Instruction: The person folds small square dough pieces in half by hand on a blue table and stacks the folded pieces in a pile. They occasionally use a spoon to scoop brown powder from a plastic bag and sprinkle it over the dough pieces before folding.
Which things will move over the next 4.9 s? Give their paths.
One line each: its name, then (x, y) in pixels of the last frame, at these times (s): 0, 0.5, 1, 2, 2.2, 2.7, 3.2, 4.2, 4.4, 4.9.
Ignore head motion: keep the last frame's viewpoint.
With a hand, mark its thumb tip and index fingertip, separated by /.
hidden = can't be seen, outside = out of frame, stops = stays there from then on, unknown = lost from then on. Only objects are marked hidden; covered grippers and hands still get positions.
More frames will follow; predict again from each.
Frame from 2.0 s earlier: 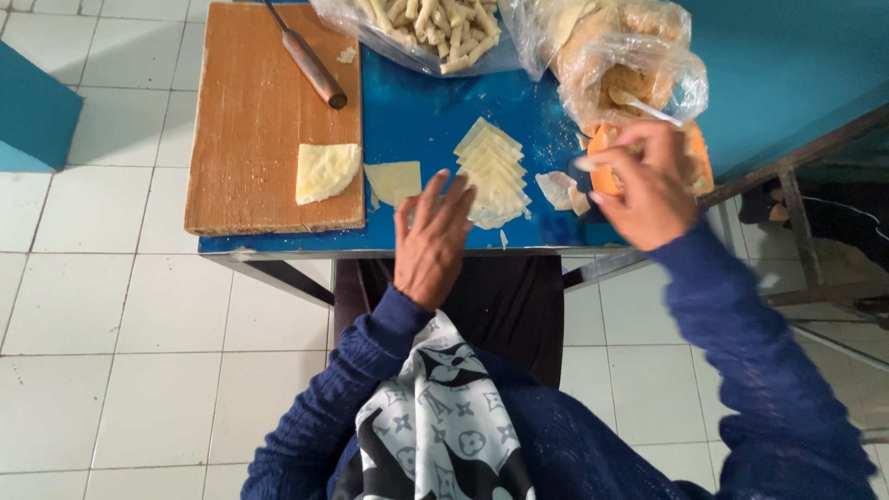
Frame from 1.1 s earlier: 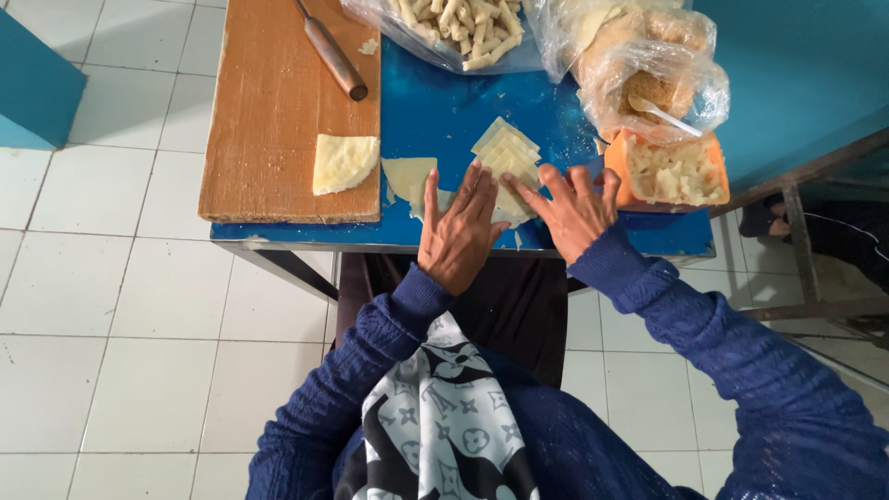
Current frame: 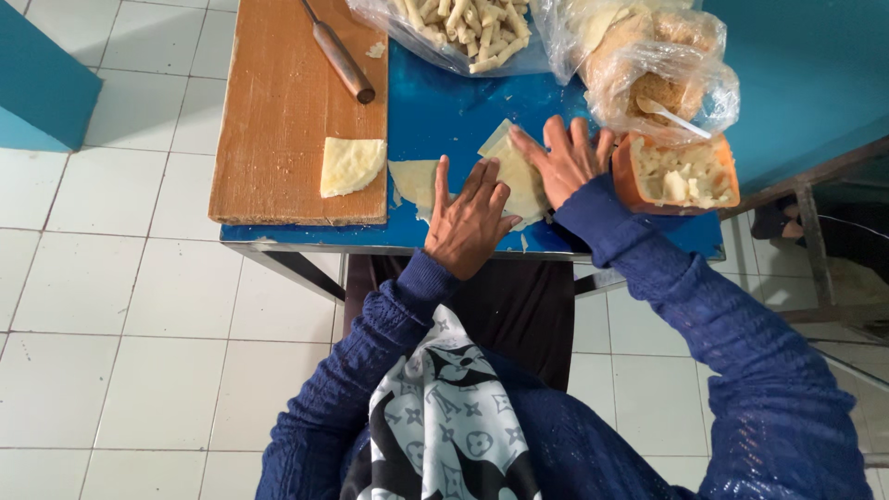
white plastic spoon: (672, 117) (672, 117) (672, 117) (672, 117) (672, 117) (672, 117) (672, 117) (657, 102) (645, 112) (659, 113)
left hand: (517, 217)/(498, 189) (517, 217)/(497, 189) (498, 195)/(493, 178) (509, 255)/(504, 203) (509, 255)/(502, 205) (512, 258)/(512, 216) (509, 248)/(508, 212) (480, 215)/(477, 205) (477, 215)/(480, 204) (482, 208)/(483, 199)
right hand: (545, 154)/(510, 130) (546, 155)/(498, 124) (566, 130)/(519, 100) (550, 226)/(513, 191) (551, 217)/(519, 181) (559, 221)/(517, 192) (657, 184)/(621, 160) (673, 92)/(676, 107) (653, 102)/(648, 104) (687, 119)/(683, 115)

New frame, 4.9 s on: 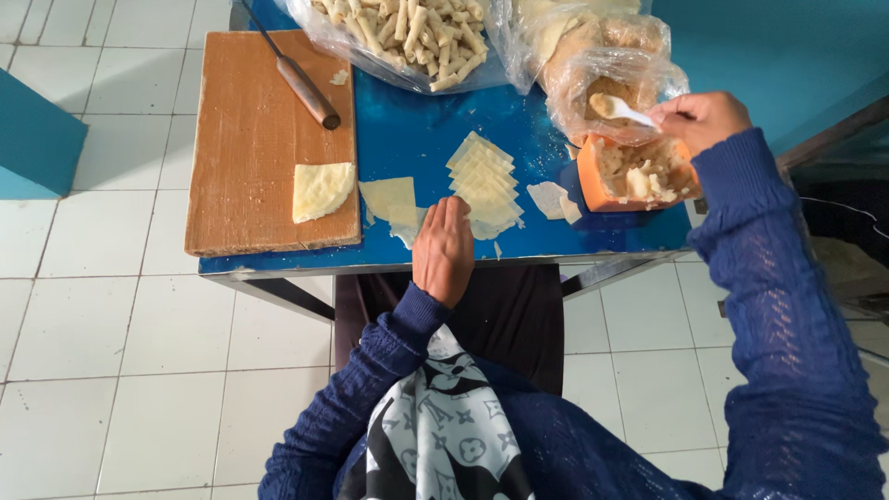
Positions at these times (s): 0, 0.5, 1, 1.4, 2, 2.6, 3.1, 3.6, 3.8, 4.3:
white plastic spoon: (625, 112) (510, 212) (510, 219) (647, 121) (620, 118) stops
left hand: (462, 219)/(462, 210) (463, 220)/(460, 192) (466, 223)/(466, 188) (481, 238)/(473, 193) (475, 224)/(476, 196) (478, 224)/(481, 211) (477, 210)/(477, 204) (481, 215)/(478, 206) (483, 209)/(478, 203) (485, 215)/(481, 198)
right hand: (654, 116)/(650, 112) (538, 205)/(535, 204) (540, 219)/(535, 213) (683, 139)/(679, 152) (518, 226)/(518, 212) (499, 234)/(503, 202) (495, 209)/(498, 204) (490, 212)/(494, 204) (491, 213)/(498, 205) (495, 205)/(496, 196)

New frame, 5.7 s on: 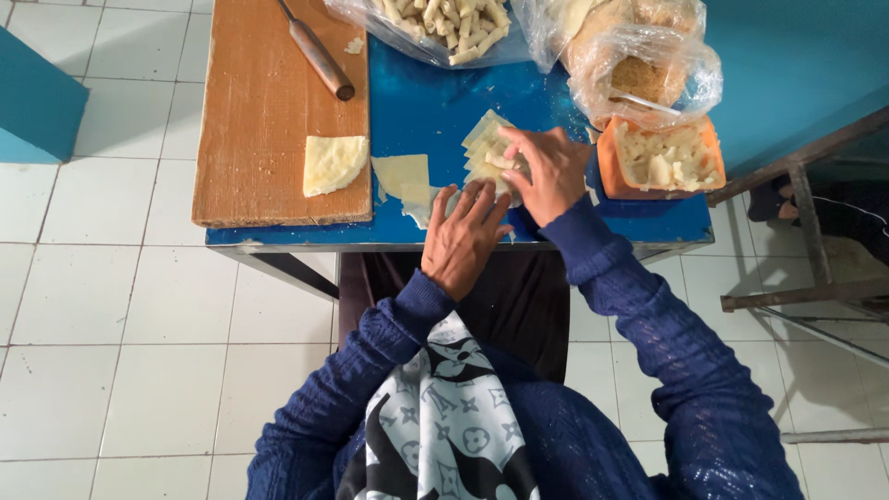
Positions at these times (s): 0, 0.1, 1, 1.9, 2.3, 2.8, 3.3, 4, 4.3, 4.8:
translucent dough wrapper: (421, 207) (421, 207) (445, 212) (498, 194) (506, 196) stops
left hand: (508, 228)/(505, 192) (512, 233)/(508, 194) (431, 209)/(426, 179) (486, 199)/(481, 174) (482, 203)/(487, 174) (479, 203)/(483, 178) stops
right hand: (509, 170)/(503, 128) (506, 166)/(502, 124) (458, 194)/(457, 182) (504, 182)/(515, 140) (521, 172)/(531, 137) (621, 192)/(629, 182) (620, 192)/(637, 185) (545, 189)/(516, 163) (542, 194)/(496, 169) (561, 182)/(519, 169)

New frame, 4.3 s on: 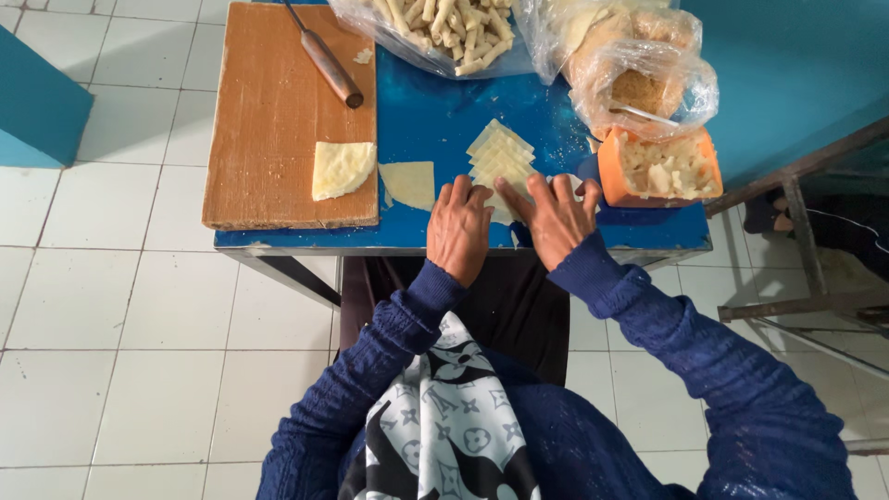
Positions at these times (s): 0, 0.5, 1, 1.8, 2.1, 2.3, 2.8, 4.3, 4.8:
white plastic spoon: (643, 114) (643, 114) (643, 114) (643, 114) (639, 114) (641, 113) (650, 97) (596, 149) (529, 201)
left hand: (488, 211)/(487, 192) (487, 211)/(486, 192) (488, 213)/(486, 193) (481, 207)/(481, 193) (480, 206)/(481, 193) (479, 206)/(481, 194) (479, 207)/(481, 194) (472, 208)/(472, 171) (479, 202)/(479, 164)
right hand: (543, 203)/(498, 178) (561, 192)/(520, 178) (556, 203)/(504, 175) (688, 99)/(674, 101) (659, 117)/(665, 117) (659, 113)/(669, 113) (685, 95)/(678, 93) (650, 159)/(644, 151) (575, 208)/(573, 204)

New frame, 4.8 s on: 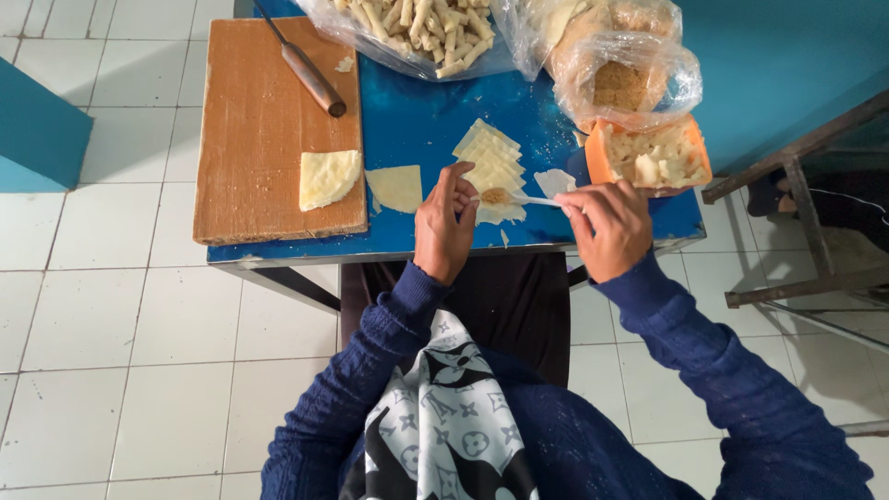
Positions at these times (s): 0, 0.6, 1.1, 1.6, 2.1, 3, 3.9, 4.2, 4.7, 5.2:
white plastic spoon: (520, 199) (586, 165) (653, 108) stops
translucent dough wrapper: (497, 207) (497, 207) (497, 207) (500, 201) (494, 204) (491, 201) (490, 197) (493, 191) (498, 166) (498, 128)
left hand: (472, 202)/(470, 164) (480, 201)/(480, 165) (479, 218)/(485, 178) (477, 208)/(481, 175) (485, 224)/(485, 197) (488, 205)/(486, 196) (485, 200)/(486, 190) (485, 199)/(485, 179) (502, 231)/(498, 192) (510, 231)/(504, 194)
right hand: (568, 202)/(565, 199) (641, 190)/(639, 190) (643, 140)/(635, 123) (531, 232)/(520, 211) (511, 212)/(508, 201) (494, 204)/(501, 198) (504, 197)/(503, 189) (517, 207)/(502, 188) (531, 173)/(504, 132) (502, 115)/(502, 66)

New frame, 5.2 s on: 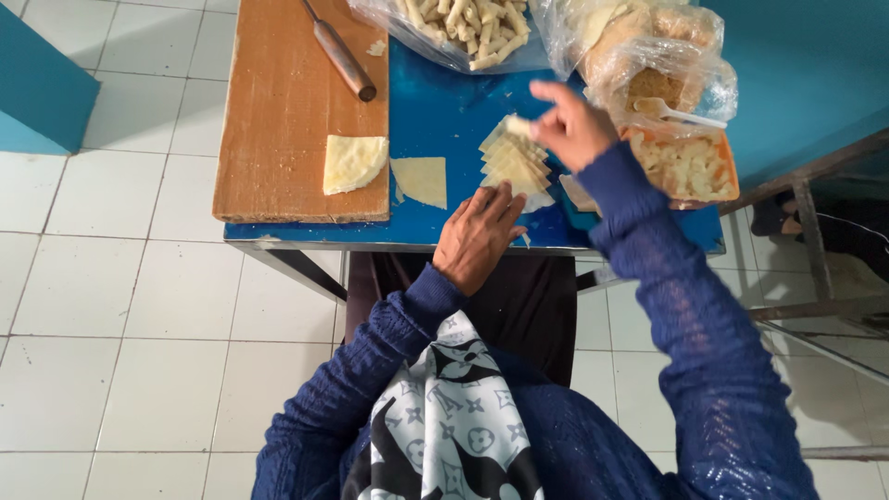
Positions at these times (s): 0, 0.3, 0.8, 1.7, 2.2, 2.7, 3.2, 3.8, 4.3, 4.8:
white plastic spoon: (678, 114) (678, 114) (678, 114) (648, 92) (636, 97) (641, 134) (535, 190) (530, 198) (687, 102) (663, 113)
left hand: (522, 231)/(520, 193) (521, 237)/(525, 201) (484, 196)/(471, 183) (478, 191)/(479, 182) (477, 194)/(479, 177) (479, 194)/(481, 171) (487, 196)/(491, 168) (486, 194)/(489, 161) (493, 189)/(501, 158) (498, 211)/(500, 172)
right hand: (524, 113)/(529, 64) outside (700, 147)/(694, 149) (655, 81)/(652, 89) (633, 85)/(634, 83) (654, 142)/(647, 134) (552, 196)/(551, 197) (549, 205)/(546, 199) (713, 124)/(710, 127) (552, 200)/(550, 191)

